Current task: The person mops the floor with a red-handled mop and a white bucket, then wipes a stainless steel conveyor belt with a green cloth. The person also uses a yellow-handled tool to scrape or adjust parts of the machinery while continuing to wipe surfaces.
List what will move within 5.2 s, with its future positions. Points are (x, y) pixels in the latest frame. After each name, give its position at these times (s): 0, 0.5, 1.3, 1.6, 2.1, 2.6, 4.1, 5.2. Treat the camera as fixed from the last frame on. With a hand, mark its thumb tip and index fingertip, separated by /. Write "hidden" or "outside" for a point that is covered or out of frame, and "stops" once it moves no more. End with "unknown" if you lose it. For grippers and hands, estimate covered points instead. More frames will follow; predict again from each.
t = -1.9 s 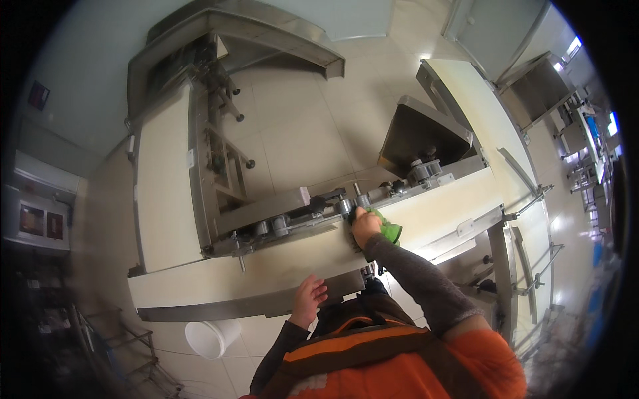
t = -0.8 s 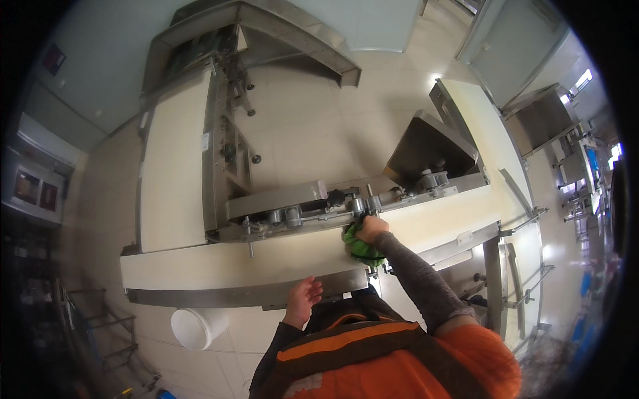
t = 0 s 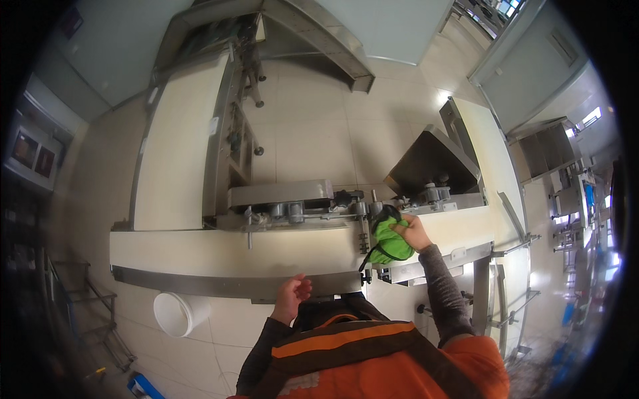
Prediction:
green cloth with dark trim: (388, 236) (443, 231) (338, 250) (335, 248) (315, 247) (238, 252) (269, 246) (149, 259)
left hand: (297, 282)/(304, 276) (298, 286)/(304, 280) (346, 285)/(345, 259) (337, 270)/(341, 249) (304, 263)/(306, 243) (242, 266)/(235, 252) (178, 287)/(172, 291) (213, 334)/(210, 335)
right hand: (390, 229)/(388, 224) (456, 223)/(444, 216) (348, 283)/(349, 261) (340, 274)/(342, 253) (310, 270)/(309, 249) (249, 266)/(238, 251) (264, 269)/(259, 253) (166, 273)/(151, 273)

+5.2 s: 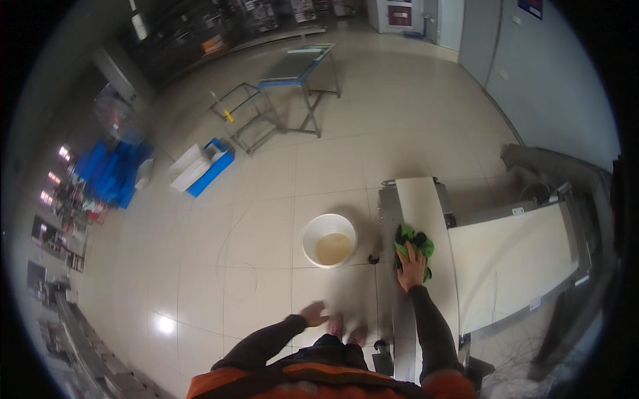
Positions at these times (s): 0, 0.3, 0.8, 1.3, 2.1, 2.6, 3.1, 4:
green cloth with dark trim: (414, 247) (409, 279) (437, 262) (435, 225) (198, 164) (217, 208) (292, 152) (365, 119)
yellow-handled air gun with long nozzle: (229, 116) (229, 116) (229, 116) (229, 116) (229, 116) (229, 116) (234, 121) (202, 133)
left hand: (329, 320)/(323, 311) (251, 354)/(245, 358) (220, 316)/(221, 319) (200, 227)/(201, 229) (194, 168)/(199, 168) (211, 210)/(213, 211) (288, 155)/(291, 159) (368, 118)/(377, 122)
right hand: (400, 270)/(399, 252) (398, 304)/(397, 285) (429, 267)/(444, 263) (422, 213)/(435, 214) (200, 158)/(197, 156) (245, 128)/(249, 127) (238, 128)/(243, 128) (203, 142)/(199, 145)

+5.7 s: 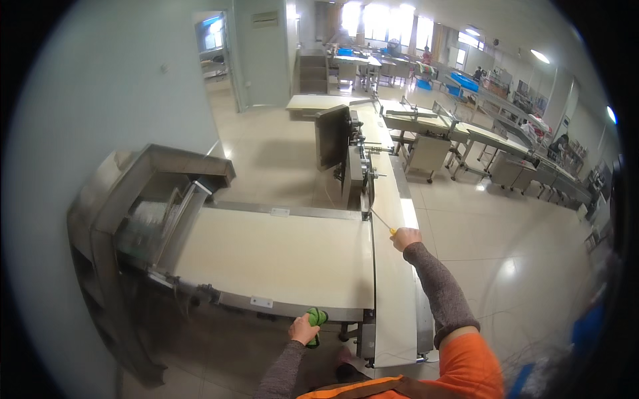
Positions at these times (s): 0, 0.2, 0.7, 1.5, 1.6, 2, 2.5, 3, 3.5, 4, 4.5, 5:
green cloth with dark trim: (316, 322) (318, 318) (309, 323) (310, 326) (310, 326) (308, 327) (307, 327) (309, 327) (305, 336) (306, 330) (309, 329) (315, 323)
yellow-handled air gun with long nozzle: (394, 232) (394, 224) (387, 211) (380, 195) (380, 194) (382, 199) (416, 207) (384, 167) (383, 162) (387, 166) (427, 223) (400, 212)
left hand: (318, 328)/(309, 317) (320, 323)/(311, 315) (313, 327)/(301, 317) (314, 329)/(302, 321) (314, 330)/(301, 321) (312, 329)/(299, 320) (313, 331)/(298, 321) (314, 334)/(298, 325) (308, 342)/(293, 333) (310, 335)/(295, 327) (313, 334)/(299, 324) (317, 328)/(305, 320)
right hand: (391, 239)/(400, 239) (391, 231)/(398, 231) (380, 219)/(386, 222) (375, 203)/(380, 206) (375, 201)/(379, 204) (379, 207)/(381, 209) (408, 214)/(417, 218) (380, 173)/(382, 175) (377, 169)/(382, 171) (381, 173)/(386, 175) (421, 232)/(430, 233) (398, 221)/(408, 222)

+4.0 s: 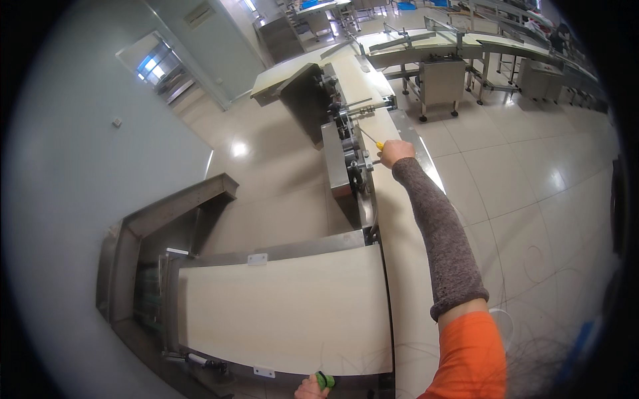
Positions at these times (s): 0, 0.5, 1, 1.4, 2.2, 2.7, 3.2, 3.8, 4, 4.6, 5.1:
green cloth with dark trim: (324, 382) (327, 382) (332, 377) (338, 374) (335, 377) (327, 376) (326, 374) (328, 374) (328, 373) (319, 373) (324, 362)
yellow-handled air gun with long nozzle: (381, 147) (466, 246) (422, 229) (422, 225) (412, 238) (398, 247) (441, 320) (431, 283) (458, 330) (477, 319) outside
left hand: (329, 389)/(313, 380) (331, 387)/(316, 378) (335, 382)/(322, 373) (339, 379)/(327, 370) (336, 381)/(322, 372) (331, 381)/(318, 372) (331, 380)/(318, 371) (331, 379)/(318, 370) (331, 378)/(318, 369) (324, 376)/(312, 366) (327, 367)/(318, 357)
right hand: (379, 155)/(388, 153) (458, 254)/(473, 251) (419, 240)/(435, 236) (417, 235)/(433, 233) (406, 247)/(423, 246) (394, 256)/(407, 258) (432, 326)/(448, 325) (425, 291)/(440, 291) (451, 337)/(466, 335) (470, 326)/(479, 328) outside

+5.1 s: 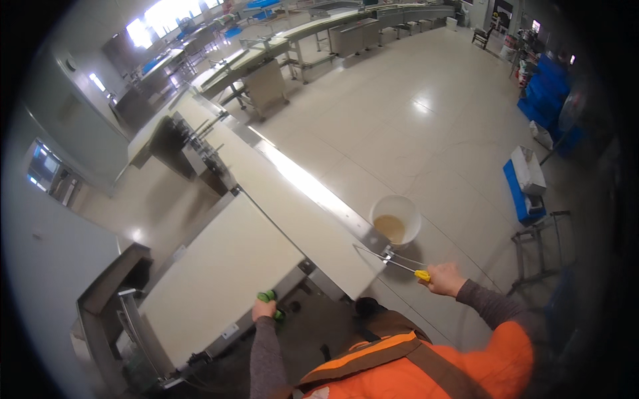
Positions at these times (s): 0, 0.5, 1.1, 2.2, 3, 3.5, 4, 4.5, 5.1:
green cloth with dark trim: (270, 301) (309, 350) (407, 306) (409, 298) (437, 237) (486, 213) (469, 229) (481, 208) (453, 145)
yellow-handled air gun with long nozzle: (422, 275) (548, 308) hidden (580, 87) (602, 234) (568, 244) (552, 251) (559, 242) (559, 242)
left hand: (274, 302)/(264, 301) (327, 329)/(318, 321) (413, 311)/(407, 305) (415, 305)/(404, 304) (443, 246)/(432, 243) (493, 223)/(483, 222) (473, 233)/(464, 231) (481, 203)/(475, 202) (453, 146)/(450, 145)
right hand: (422, 282)/(436, 276) (500, 299)/(506, 286) unknown

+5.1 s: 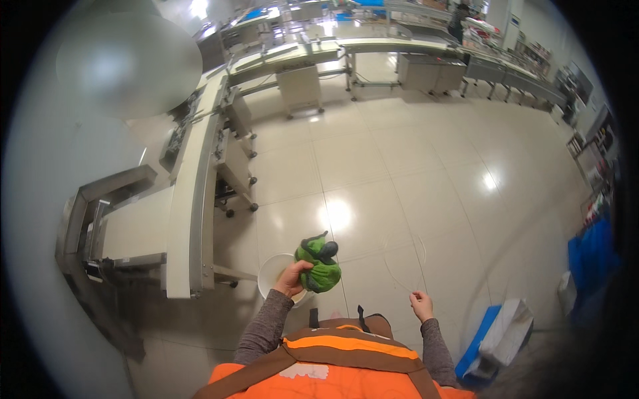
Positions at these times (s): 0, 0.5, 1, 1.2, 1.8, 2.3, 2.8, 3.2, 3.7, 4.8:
green cloth with dark trim: (318, 264) (321, 201) (274, 169) (256, 157) (194, 203) (201, 150) (214, 147) (202, 185) (207, 164) (207, 266)
left hand: (310, 265)/(317, 260) (321, 194)/(321, 191) (264, 160)/(269, 162) (244, 160)/(244, 163) (231, 215)/(234, 217) (201, 215)/(205, 217) (202, 219)/(201, 220) (197, 219)/(197, 218) (193, 220)/(194, 219) (222, 281)/(227, 286)
right hand: (411, 296)/(413, 294) (336, 200)/(332, 171) (272, 169)/(266, 164) (252, 151)/(249, 155) (202, 207)/(190, 211) (209, 150)/(201, 148) (213, 146)/(211, 145) (210, 181)/(201, 187) (212, 161)/(204, 163) (214, 269)/(207, 274)

